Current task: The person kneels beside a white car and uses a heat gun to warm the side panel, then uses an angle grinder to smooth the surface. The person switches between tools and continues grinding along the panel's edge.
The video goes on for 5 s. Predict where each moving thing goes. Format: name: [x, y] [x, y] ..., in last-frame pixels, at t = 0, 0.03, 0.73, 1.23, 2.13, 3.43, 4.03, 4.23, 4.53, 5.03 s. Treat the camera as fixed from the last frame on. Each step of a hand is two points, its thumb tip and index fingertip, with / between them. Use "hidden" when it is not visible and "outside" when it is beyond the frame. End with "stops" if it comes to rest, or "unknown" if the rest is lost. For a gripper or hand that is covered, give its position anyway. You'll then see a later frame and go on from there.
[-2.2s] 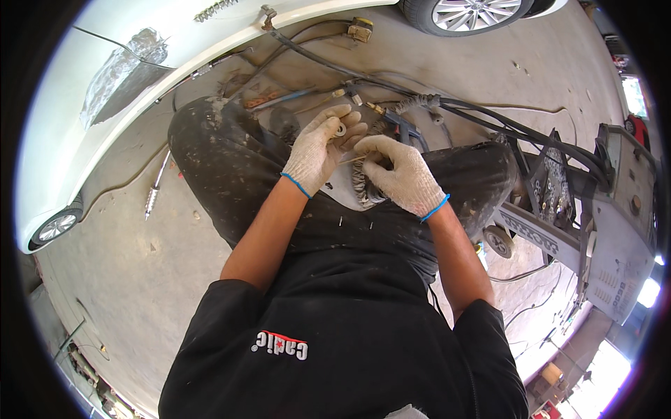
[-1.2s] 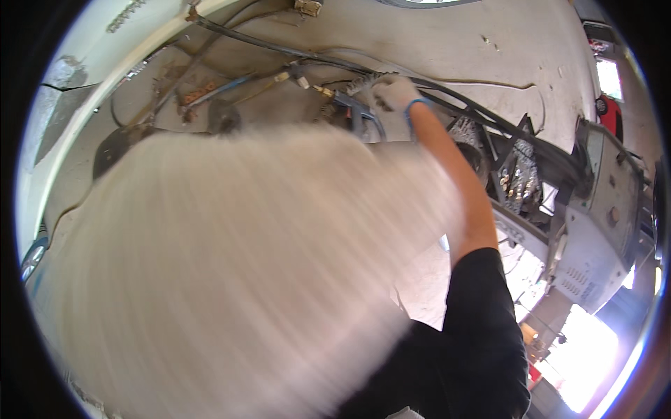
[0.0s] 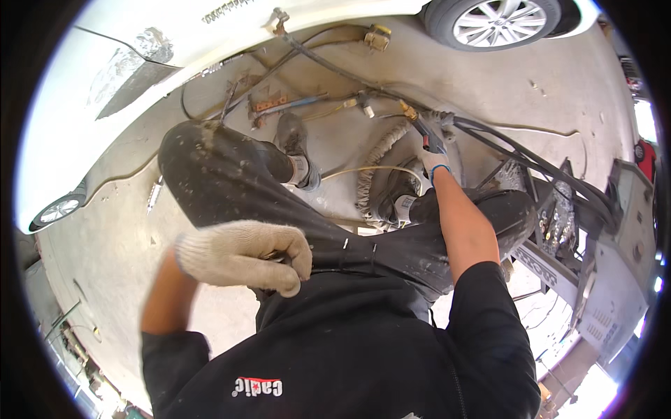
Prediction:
black spot-welding gun with brass tip: [423, 128] [437, 119] [448, 117] [453, 112] [448, 118] [455, 113] [449, 130] [457, 121] [449, 125] [446, 144]
small metal pull washers: [288, 274] [292, 283] [314, 269] [308, 259] [310, 258] hidden hidden hidden hidden hidden
left hand: [297, 277]/[298, 273] [293, 279]/[298, 276] [306, 269]/[317, 266] [303, 256]/[309, 253] [304, 249]/[315, 252] [332, 232]/[319, 252] [352, 210]/[343, 223] [386, 201]/[381, 209] [418, 195]/[421, 191] [358, 222]/[352, 221]
right hand: [425, 150]/[427, 155] [429, 143]/[431, 149] [443, 135]/[448, 142] [450, 133]/[454, 138] [450, 137]/[456, 145] [483, 132]/[490, 138] [441, 157]/[440, 159] [445, 146]/[444, 148] [437, 152]/[438, 152] [433, 172]/[436, 173]

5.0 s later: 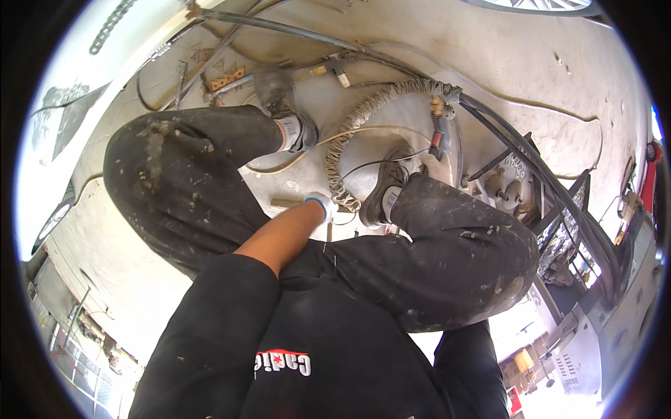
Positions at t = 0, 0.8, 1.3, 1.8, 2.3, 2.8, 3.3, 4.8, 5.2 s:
black spot-welding gun with brass tip: [440, 131] [521, 122] [569, 143] hidden [629, 157] [545, 36] [580, 165] [551, 85] [552, 96]
small metal pull washers: hidden hidden hidden hidden [264, 181] hidden hidden outside outside
small low stool: [299, 211] [299, 211] [299, 211] [299, 211] [299, 211] [299, 211] [311, 207] [368, 206] [368, 206]
left hand: [334, 203]/[330, 200] [355, 197]/[356, 185] [360, 168]/[363, 158] [333, 126]/[344, 120] [263, 161]/[278, 143] [249, 143]/[259, 121] [335, 230]/[328, 222] outside outside
right hand: [422, 156]/[426, 155] [491, 159]/[491, 165] [532, 133]/[530, 140] unknown

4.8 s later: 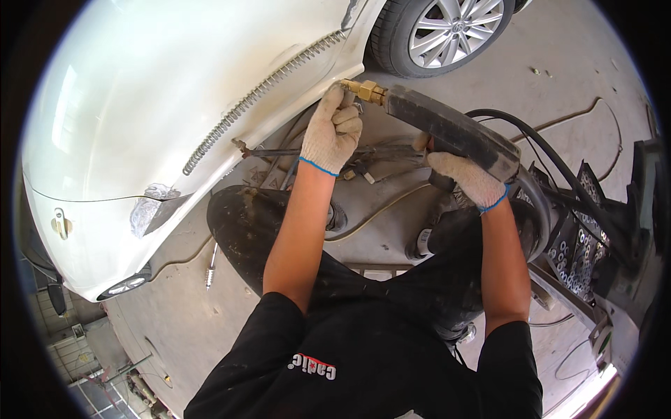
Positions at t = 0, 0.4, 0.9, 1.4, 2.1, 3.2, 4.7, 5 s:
black spot-welding gun with brass tip: [449, 128] [460, 133] [458, 130] [457, 130] [457, 122] [448, 61] [407, 103] [399, 80]
left hand: [337, 89]/[341, 88] [344, 80]/[350, 77] [341, 78]/[342, 80] [345, 80]/[345, 82] [327, 76]/[358, 64] [303, 3]/outside [351, 20]/[376, 34] outside/[379, 8]
right hand: [433, 158]/[425, 142] [440, 164]/[431, 148] [439, 160]/[429, 144] [436, 160]/[427, 141] [445, 159]/[424, 131] [416, 92]/[399, 80] [424, 100]/[397, 53] [415, 90]/[393, 42]

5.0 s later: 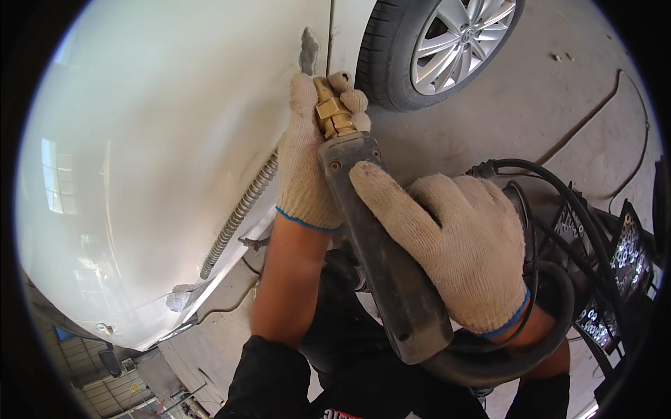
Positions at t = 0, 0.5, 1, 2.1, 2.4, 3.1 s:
black spot-welding gun with brass tip: [383, 241] [369, 226] [366, 214] [364, 211] [364, 213] [354, 217]
small metal pull washers: hidden [312, 59] [305, 47] [304, 41] stops
left hand: [285, 79]/[341, 84] [289, 60]/[338, 66] [282, 51]/[328, 55] [277, 46]/[324, 50] stops
right hand: [410, 233]/[367, 175] [398, 220]/[357, 157] [393, 204]/[351, 143] [389, 205]/[344, 137] [393, 204]/[348, 139] [381, 199]/[339, 132]

